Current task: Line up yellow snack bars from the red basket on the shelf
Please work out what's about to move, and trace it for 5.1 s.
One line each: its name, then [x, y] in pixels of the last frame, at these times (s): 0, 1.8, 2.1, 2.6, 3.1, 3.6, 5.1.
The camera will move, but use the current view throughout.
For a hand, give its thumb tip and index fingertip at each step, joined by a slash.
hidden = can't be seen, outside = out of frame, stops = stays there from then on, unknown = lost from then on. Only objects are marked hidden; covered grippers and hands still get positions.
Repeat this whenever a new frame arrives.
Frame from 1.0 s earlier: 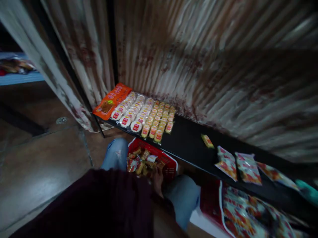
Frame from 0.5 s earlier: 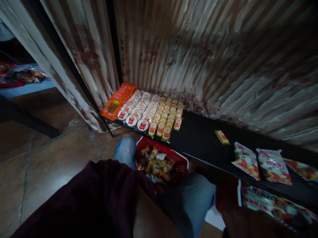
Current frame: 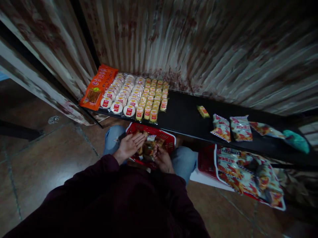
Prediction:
left hand: [135, 135]/[143, 135] [142, 147]/[142, 142] [141, 146]/[140, 141] [141, 145]/[141, 143] [140, 144]/[142, 143] [138, 143]/[141, 144] [143, 144]/[142, 143]

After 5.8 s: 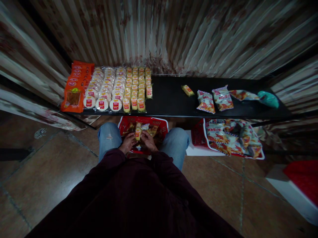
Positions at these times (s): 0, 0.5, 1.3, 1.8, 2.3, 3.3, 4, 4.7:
yellow snack bar: [138, 134] [139, 132] [137, 132] [136, 134] [136, 134] [140, 132] [147, 128] [153, 113]
left hand: [136, 136]/[134, 134] [138, 134]/[137, 134] [140, 136]/[139, 134] [137, 137]/[136, 134] [135, 137]/[136, 134] [137, 136]/[138, 133] [144, 135]/[143, 130] [146, 121]/[150, 117]

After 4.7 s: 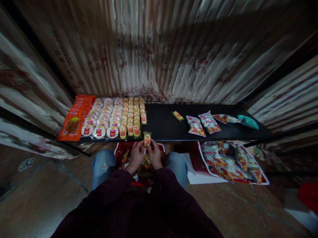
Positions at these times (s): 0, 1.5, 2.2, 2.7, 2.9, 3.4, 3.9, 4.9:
yellow snack bar: [147, 139] [145, 122] stops
left hand: [142, 148]/[145, 143] [149, 129]/[147, 124] [149, 129]/[146, 124] [149, 128]/[149, 122] [149, 127]/[149, 121] [150, 130]/[150, 124] [149, 143]/[152, 139] [132, 163]/[135, 159]
right hand: [149, 144]/[149, 139] [147, 127]/[146, 123] [150, 121]/[149, 120] unknown

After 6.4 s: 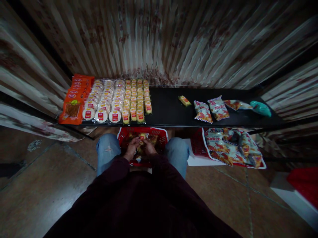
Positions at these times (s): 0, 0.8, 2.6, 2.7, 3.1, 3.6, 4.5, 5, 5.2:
left hand: [139, 143]/[140, 138] [138, 145]/[139, 141] [143, 147]/[141, 142] [142, 147]/[142, 142] [140, 146]/[140, 143] [137, 148]/[138, 145] [138, 147]/[138, 143] [144, 147]/[143, 143] [143, 148]/[144, 142]
right hand: [143, 138]/[141, 137] [145, 139]/[143, 141] [146, 144]/[145, 143] unknown

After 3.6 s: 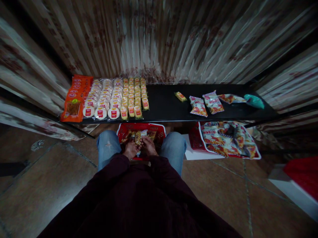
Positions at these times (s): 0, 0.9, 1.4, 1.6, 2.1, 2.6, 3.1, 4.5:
yellow snack bar: [138, 139] [138, 137] [142, 135] [144, 134] [149, 127] [149, 114] [149, 109] hidden
left hand: [136, 143]/[137, 140] [137, 142]/[136, 138] [143, 142]/[142, 137] [142, 142]/[142, 136] [144, 136]/[147, 129] [146, 124]/[148, 116] [147, 118]/[148, 111] [146, 118]/[148, 108]
right hand: [143, 139]/[142, 137] [141, 140]/[141, 139] [143, 139]/[141, 137] [145, 138]/[145, 135] [151, 130]/[151, 126] [151, 117]/[151, 114] [149, 113]/[150, 109] [152, 99]/[150, 97]

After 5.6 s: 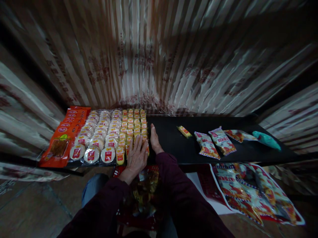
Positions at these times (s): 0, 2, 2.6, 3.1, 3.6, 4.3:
left hand: [145, 152]/[147, 140] [131, 120]/[129, 115] [146, 154]/[150, 147] [139, 201]/[144, 193] [131, 205]/[135, 193] [135, 205]/[137, 189]

